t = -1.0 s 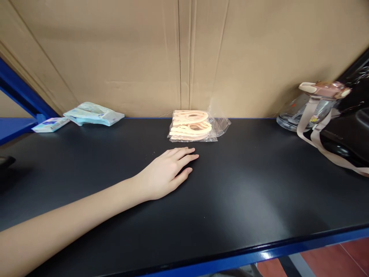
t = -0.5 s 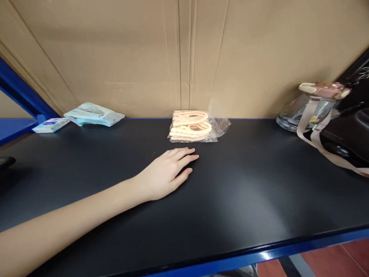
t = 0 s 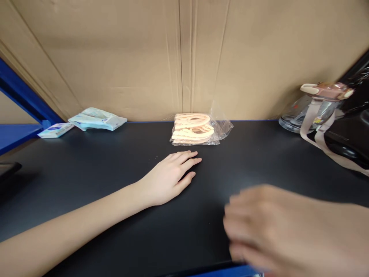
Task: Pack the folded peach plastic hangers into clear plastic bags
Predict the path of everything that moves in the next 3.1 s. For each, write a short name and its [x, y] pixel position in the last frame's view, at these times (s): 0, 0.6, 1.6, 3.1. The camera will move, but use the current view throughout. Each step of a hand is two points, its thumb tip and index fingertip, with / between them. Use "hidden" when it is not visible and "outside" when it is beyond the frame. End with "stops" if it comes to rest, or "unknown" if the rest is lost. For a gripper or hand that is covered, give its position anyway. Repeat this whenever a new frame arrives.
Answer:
clear plastic bag: [204, 129] [204, 129] [204, 129] [200, 151]
bunch of folded peach hangers: [193, 128] [193, 128] [193, 128] [187, 149]
left hand: [194, 172]/[201, 160] [193, 172]/[201, 160] [193, 172]/[201, 160] [183, 123]/[187, 127]

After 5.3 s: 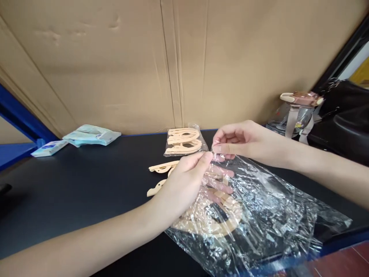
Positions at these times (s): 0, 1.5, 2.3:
clear plastic bag: [248, 214] [258, 139] [257, 138]
left hand: [215, 153]/[225, 158] [168, 140]/[166, 142] [176, 134]/[176, 138]
right hand: [210, 148]/[215, 153] [240, 135]/[248, 140] [193, 134]/[199, 128]

